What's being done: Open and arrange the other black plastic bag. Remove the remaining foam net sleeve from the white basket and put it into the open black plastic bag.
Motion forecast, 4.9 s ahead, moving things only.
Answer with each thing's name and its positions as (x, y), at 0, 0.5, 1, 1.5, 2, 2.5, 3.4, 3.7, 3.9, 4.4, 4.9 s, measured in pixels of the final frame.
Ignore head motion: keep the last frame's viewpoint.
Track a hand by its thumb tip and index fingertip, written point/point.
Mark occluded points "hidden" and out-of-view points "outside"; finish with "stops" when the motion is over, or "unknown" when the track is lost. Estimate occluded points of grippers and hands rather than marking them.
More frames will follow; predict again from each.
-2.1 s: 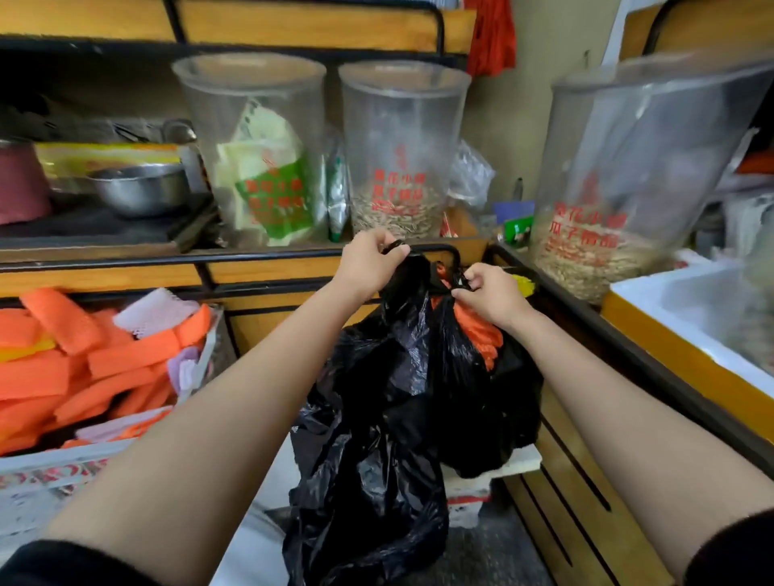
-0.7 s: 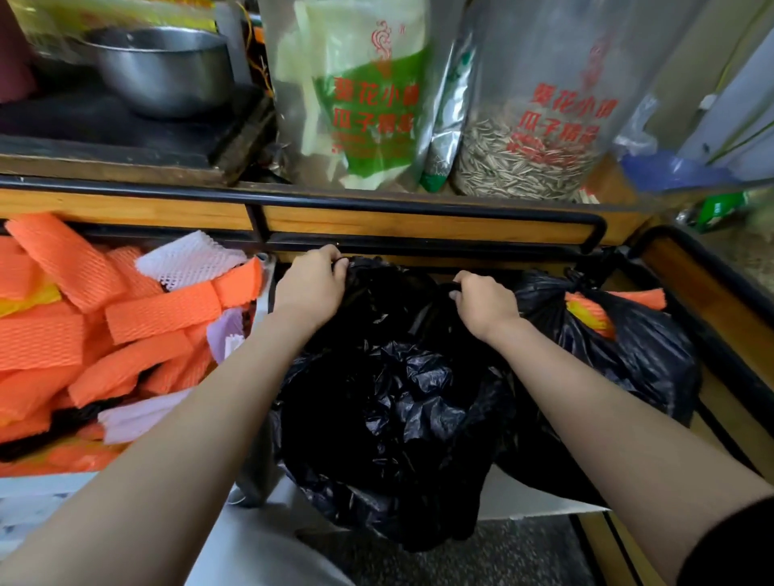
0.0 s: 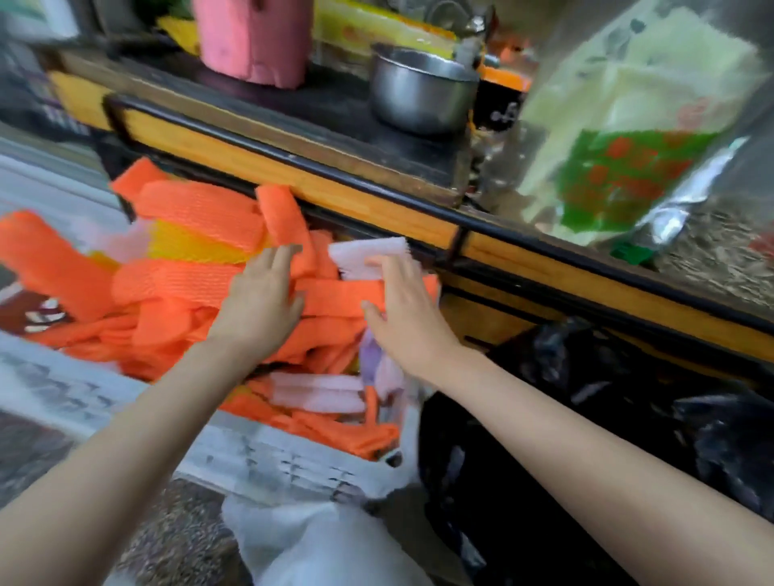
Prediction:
black plastic bag: (538, 465) (538, 465) (538, 465) (538, 465) (538, 465) (538, 465) (540, 495) (521, 491) (519, 492) (519, 479) (519, 479)
bunch of orange and yellow foam net sleeves: (224, 236) (224, 236) (241, 256) (306, 285) (423, 297) (727, 378) (551, 442) (535, 427) (521, 459) (529, 489) (529, 489)
left hand: (292, 297)/(289, 249) (219, 302)/(220, 246) (229, 300)/(250, 278) (254, 289)/(248, 267) (403, 320)/(404, 283) (568, 432)/(576, 350) (487, 349)/(481, 360) (473, 355)/(464, 362) (472, 365)/(465, 373) (359, 344)/(347, 322) (276, 352)/(255, 297)
right hand: (357, 300)/(361, 260) (255, 313)/(291, 237) (278, 277)/(294, 278) (369, 304)/(364, 293) (407, 313)/(424, 298) (724, 367)/(742, 360) (556, 436)/(563, 393) (547, 429)/(538, 393) (522, 472)/(513, 447) (428, 311)/(428, 293) (288, 334)/(313, 278)

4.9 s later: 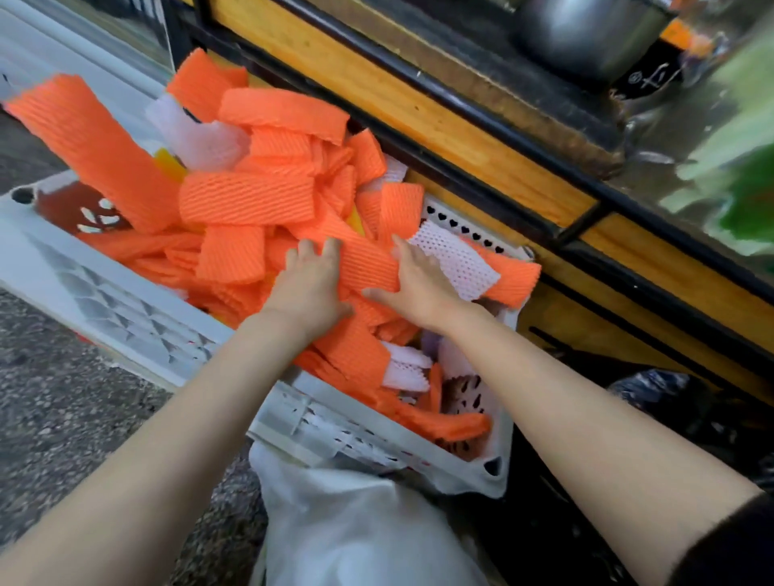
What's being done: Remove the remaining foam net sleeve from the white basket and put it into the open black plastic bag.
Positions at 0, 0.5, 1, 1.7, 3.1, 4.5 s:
bunch of orange and white foam net sleeves: (360, 278) (378, 294) (424, 264) (470, 306) (373, 258) (755, 518)
left hand: (351, 309)/(336, 241) (348, 325)/(339, 260) (410, 281)/(371, 266) (438, 305)/(443, 303) (380, 272)/(341, 248) (636, 585)/(655, 507)
right hand: (362, 290)/(396, 231) (401, 285)/(410, 269) (468, 280)/(439, 283) (498, 293)/(499, 284) (464, 273)/(463, 265) (728, 520)/(734, 510)

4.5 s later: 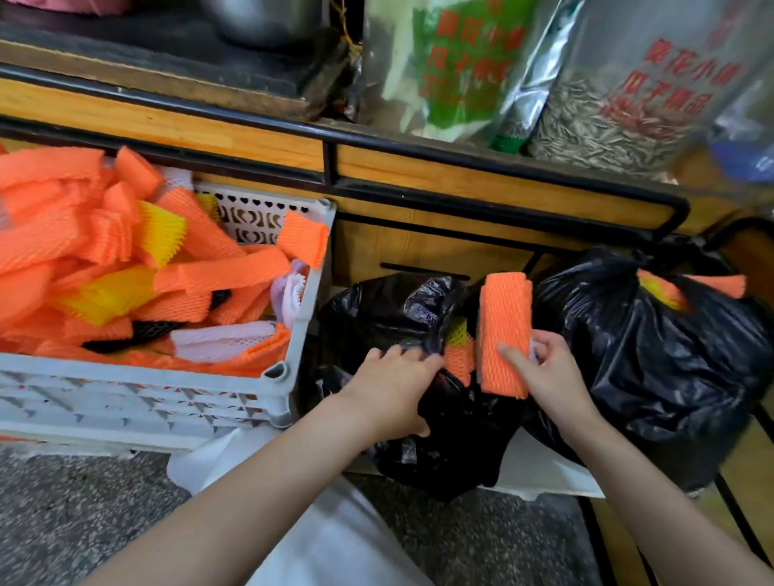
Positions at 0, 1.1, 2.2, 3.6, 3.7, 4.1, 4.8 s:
black plastic bag: (423, 381) (426, 303) (427, 313) (395, 333) stops
bunch of orange and white foam net sleeves: (504, 332) (427, 345) (432, 336) hidden hidden hidden hidden
stack of orange and yellow foam net sleeves: (218, 268) (218, 268) (218, 268) (218, 268) (218, 268) (198, 261) (101, 293)
left hand: (429, 416)/(440, 356) (385, 268)/(378, 277) (355, 250)/(349, 259) (215, 278)/(197, 244) (204, 293)/(184, 247) (180, 254)/(174, 255) (117, 271)/(115, 264)
right hand: (491, 342)/(512, 335) (432, 341)/(437, 327) (510, 301)/(520, 321) (240, 252)/(235, 209) (228, 281)/(231, 227) (228, 263)/(233, 260) (133, 296)/(131, 264)

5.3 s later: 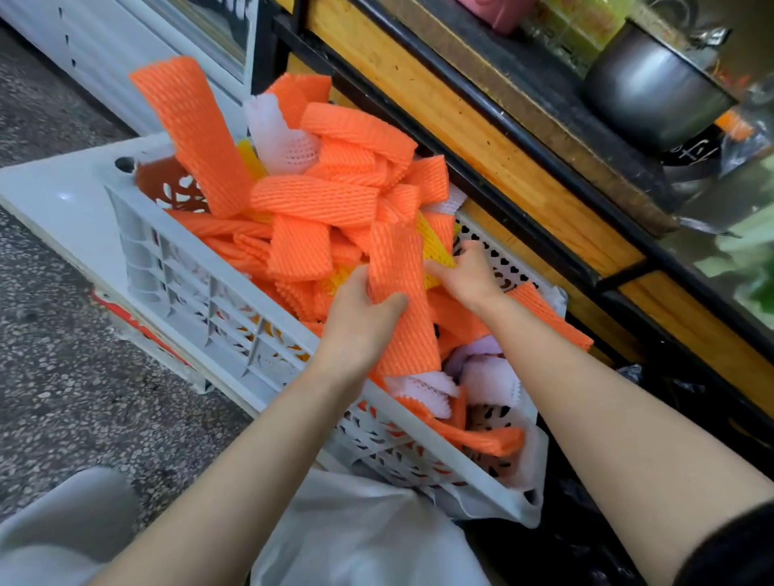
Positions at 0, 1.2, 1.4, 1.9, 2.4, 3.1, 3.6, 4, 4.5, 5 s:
black plastic bag: (623, 495) (623, 495) (623, 495) (623, 495) (623, 495) (623, 495) (623, 495) (623, 495) (643, 543) (650, 531)
stack of orange and yellow foam net sleeves: (402, 296) (433, 307) (436, 291) (397, 263) (410, 275) (622, 339) outside outside outside outside
left hand: (403, 291)/(406, 277) (419, 310)/(428, 285) (414, 297)/(414, 273) (391, 251)/(382, 240) (413, 260)/(403, 250) (615, 300)/(611, 300) outside outside (758, 494)/(765, 482) outside/(763, 463)
right hand: (419, 258)/(457, 245) (466, 368)/(467, 331) (493, 317)/(512, 281) (454, 315)/(472, 288) (439, 345)/(462, 320) (630, 359)/(644, 336) outside outside outside (773, 511)/outside

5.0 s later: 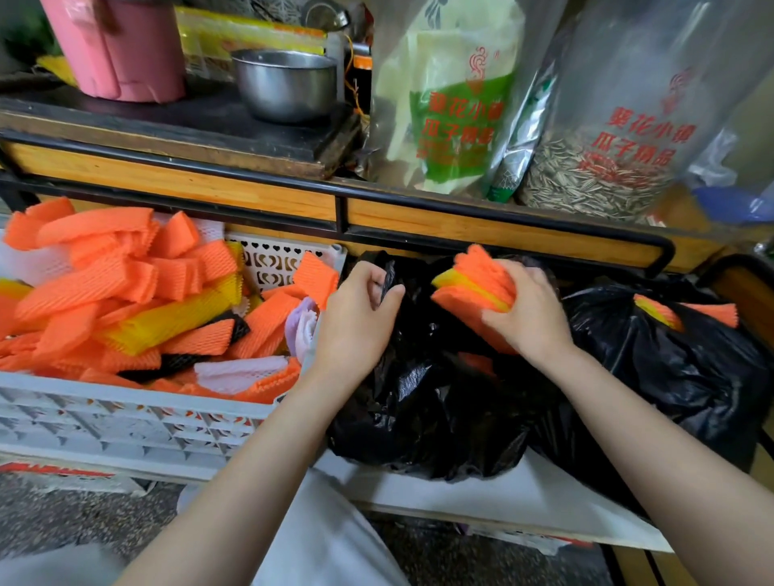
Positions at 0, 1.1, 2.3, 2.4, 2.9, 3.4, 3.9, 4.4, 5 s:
black plastic bag: (429, 375) (386, 371) stops
bunch of yellow, black and orange foam net sleeves: (172, 329) (172, 329) (99, 306) (144, 309) (169, 304) (157, 280) (141, 316) (46, 313) (34, 297)
left hand: (396, 283)/(384, 287) (183, 325)/(172, 295) (115, 336)/(115, 327) (109, 343)/(113, 339) (134, 343)/(116, 323) (158, 344)/(147, 327) (155, 326)/(168, 322) (100, 318)/(83, 310) (76, 303)/(65, 302)
right hand: (482, 311)/(496, 260) (217, 308)/(218, 269) (236, 343)/(239, 298) (243, 352)/(247, 305) (245, 305)/(270, 287) (203, 274)/(200, 273) (187, 299)/(186, 283) (151, 282)/(162, 254) (203, 330)/(219, 311)

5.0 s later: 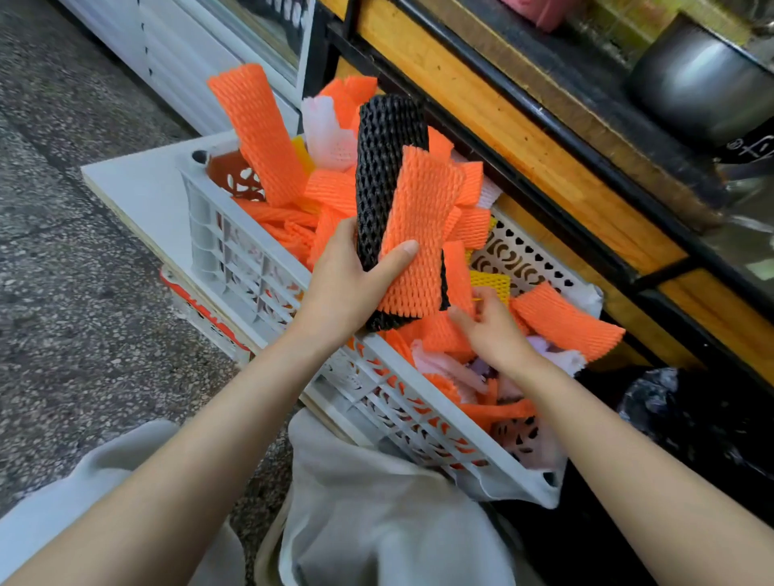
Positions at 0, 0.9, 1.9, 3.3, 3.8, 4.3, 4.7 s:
black plastic bag: (653, 483) (653, 483) (693, 550) (634, 524) stops
bunch of yellow, black and orange foam net sleeves: (403, 217) (550, 291) outside outside hidden hidden hidden
bunch of orange foam net sleeves: (391, 210) (391, 210) (391, 210) (391, 210) (391, 210) (397, 217) (407, 204)
left hand: (413, 238)/(384, 219) (513, 315)/(518, 266) outside outside (417, 243)/(415, 199) (353, 225)/(361, 183) (372, 192)/(368, 165)
right hand: (445, 305)/(459, 290) (514, 361)/(554, 304) outside outside (487, 257)/(506, 220) (407, 226)/(454, 215) (427, 235)/(449, 232)

